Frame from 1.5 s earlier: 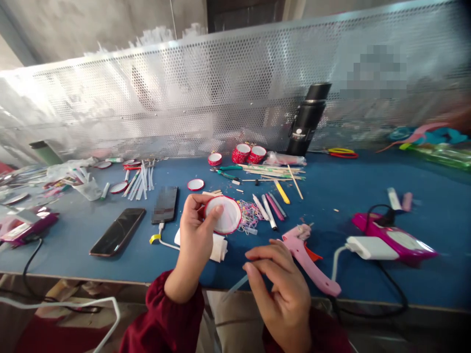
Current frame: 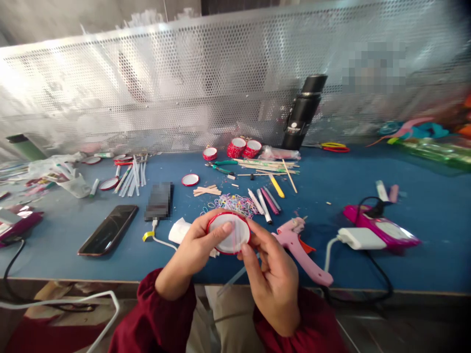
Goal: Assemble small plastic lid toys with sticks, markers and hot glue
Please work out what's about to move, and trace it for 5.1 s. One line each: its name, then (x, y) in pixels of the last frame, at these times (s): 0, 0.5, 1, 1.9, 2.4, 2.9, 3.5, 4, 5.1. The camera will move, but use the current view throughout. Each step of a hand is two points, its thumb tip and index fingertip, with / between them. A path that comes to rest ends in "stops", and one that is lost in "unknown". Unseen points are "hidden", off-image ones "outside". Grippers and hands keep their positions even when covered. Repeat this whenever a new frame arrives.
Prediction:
red round lid with white inside: (229, 232) (207, 207) (216, 213) (217, 209) (220, 201) (220, 202) (222, 204) (219, 203) (228, 209)
pink-red rubber band: hidden hidden hidden (244, 193) (232, 191) (226, 196) (224, 198) (225, 202) (243, 214)
left hand: (230, 218)/(235, 215) (206, 193)/(211, 190) (217, 199)/(216, 201) (210, 203)/(220, 199) (225, 202)/(228, 193) (223, 200)/(226, 200) (222, 202)/(223, 201) (218, 205)/(220, 206) (227, 206)/(216, 193)
right hand: (243, 246)/(246, 220) (301, 250)/(293, 239) (249, 198)/(251, 199) (249, 191)/(247, 194) (232, 193)/(235, 197) (226, 199)/(229, 202) (230, 199)/(226, 199) (235, 210)/(234, 213) (237, 237)/(232, 193)

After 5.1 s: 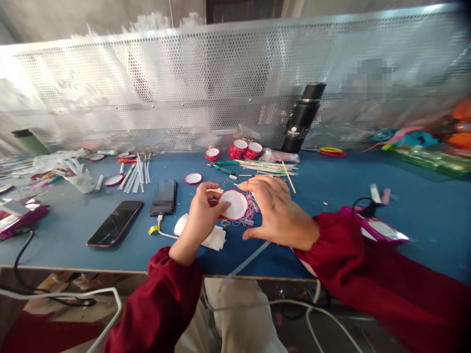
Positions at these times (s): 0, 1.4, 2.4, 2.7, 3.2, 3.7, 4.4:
red round lid with white inside: (233, 205) (241, 210) (228, 199) (219, 194) (218, 196) (215, 196) (222, 200)
pink-red rubber band: (247, 210) (236, 210) (225, 199) (216, 194) (215, 196) hidden hidden
yellow rubber band: hidden hidden hidden hidden hidden (242, 194) (229, 201)
left hand: (231, 202)/(221, 190) (238, 201)/(226, 200) (225, 191)/(211, 191) (215, 189)/(204, 187) (215, 190)/(203, 186) (211, 196)/(220, 193) (225, 201)/(226, 205)
right hand: (241, 231)/(237, 189) (232, 233)/(233, 194) (242, 209)/(246, 207) (257, 185)/(259, 187) (246, 198)/(240, 201) (246, 192)/(245, 195) (229, 203)/(232, 206)

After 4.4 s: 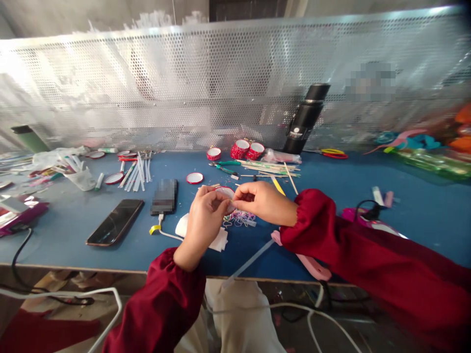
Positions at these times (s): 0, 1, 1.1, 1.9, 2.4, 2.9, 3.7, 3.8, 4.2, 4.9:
red round lid with white inside: (224, 200) (229, 198) (233, 202) (237, 205) (242, 210) (244, 210) (243, 203) (244, 203) (239, 199) (262, 199)
pink-red rubber band: hidden (226, 197) (230, 201) (234, 205) (240, 210) (242, 210) (240, 203) (240, 203) (235, 199) (257, 199)
yellow rubber band: (231, 201) (253, 204) (251, 204) (235, 211) (240, 212) (242, 214) (238, 203) (239, 203) (234, 199) (256, 200)
left hand: (227, 201)/(229, 205) (230, 205)/(221, 187) (231, 204)/(224, 189) (235, 204)/(224, 197) (237, 205)/(232, 198) (240, 205)/(232, 198) (236, 199)/(228, 194) (236, 199)/(228, 194) (232, 196)/(225, 191) (254, 204)/(248, 186)
right hand: (232, 203)/(235, 206) (246, 230)/(242, 180) (244, 235)/(241, 181) (230, 238)/(228, 189) (233, 238)/(233, 196) (235, 239)/(235, 195) (234, 224)/(241, 185) (235, 219)/(239, 189) (252, 194)/(248, 197) (262, 220)/(258, 178)

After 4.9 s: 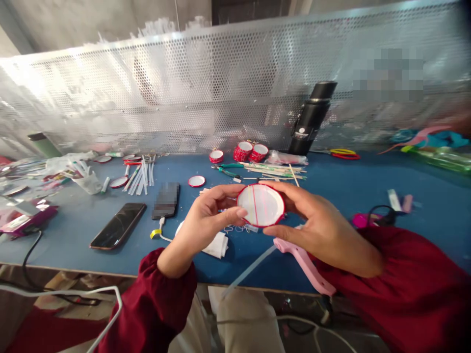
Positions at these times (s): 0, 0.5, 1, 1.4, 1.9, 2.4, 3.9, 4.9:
red round lid with white inside: (261, 206) (252, 205) (252, 208) (252, 211) (252, 212) (251, 214) (250, 213) (247, 208)
pink-red rubber band: (255, 206) (248, 205) (250, 208) (249, 211) (249, 212) (248, 214) (246, 213) (244, 208)
yellow rubber band: (254, 206) (247, 205) (248, 208) (248, 211) (248, 212) (246, 215) (244, 213) (242, 208)
left hand: (250, 211)/(246, 191) (248, 219)/(244, 192) (248, 224)/(245, 192) (248, 228)/(246, 194) (249, 232)/(246, 194) (250, 234)/(246, 196) (248, 233)/(244, 195) (248, 227)/(242, 193)
right hand: (260, 228)/(257, 183) (254, 219)/(250, 187) (255, 222)/(252, 188) (254, 226)/(250, 191) (255, 228)/(249, 192) (252, 233)/(248, 194) (256, 225)/(251, 194) (258, 221)/(252, 189)

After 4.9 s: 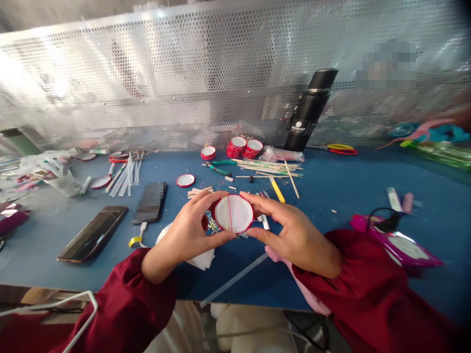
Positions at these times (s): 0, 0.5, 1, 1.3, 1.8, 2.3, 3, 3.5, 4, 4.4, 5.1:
red round lid with white inside: (234, 214) (234, 214) (234, 212) (238, 219) (237, 220) (230, 213) (231, 222) (207, 199) (221, 181) (219, 190) (219, 190)
pink-red rubber band: (230, 214) (230, 214) (230, 212) (230, 212) (228, 212) (227, 213) (229, 223) (205, 199) hidden hidden hidden
left hand: (234, 235)/(229, 195) (236, 235)/(231, 195) (234, 233)/(228, 193) (231, 228)/(229, 208) (221, 215)/(224, 218) (229, 213)/(220, 201) (237, 252)/(231, 203) (214, 211)/(207, 189) (229, 187)/(218, 176) (224, 188)/(216, 171) (206, 184)/(209, 184)
right hand: (246, 228)/(239, 191) (246, 227)/(238, 194) (246, 221)/(239, 196) (251, 216)/(245, 216) (253, 216)/(242, 219) (238, 233)/(233, 198) (237, 239)/(236, 202) (272, 195)/(276, 177) (275, 188)/(273, 181) (274, 190)/(269, 187) (275, 191)/(270, 187)

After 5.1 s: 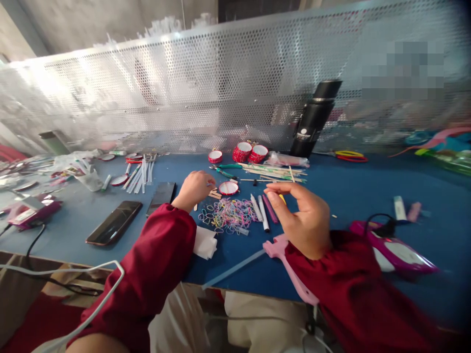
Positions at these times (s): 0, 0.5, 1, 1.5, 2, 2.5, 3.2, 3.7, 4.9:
left hand: (212, 186)/(215, 186) (222, 194)/(225, 193) (215, 188)/(215, 189) (215, 183)/(216, 185) (217, 181)/(218, 182) (220, 182)/(221, 183) (230, 194)/(236, 195) (228, 190)/(228, 192) (207, 197)/(208, 199)
right hand: (271, 193)/(268, 189) (270, 194)/(266, 192) (282, 187)/(278, 186) (298, 180)/(294, 181) (318, 174)/(311, 175) (314, 173)/(308, 174) (305, 175)/(298, 178) (297, 178)/(292, 180) (292, 179)/(289, 182)

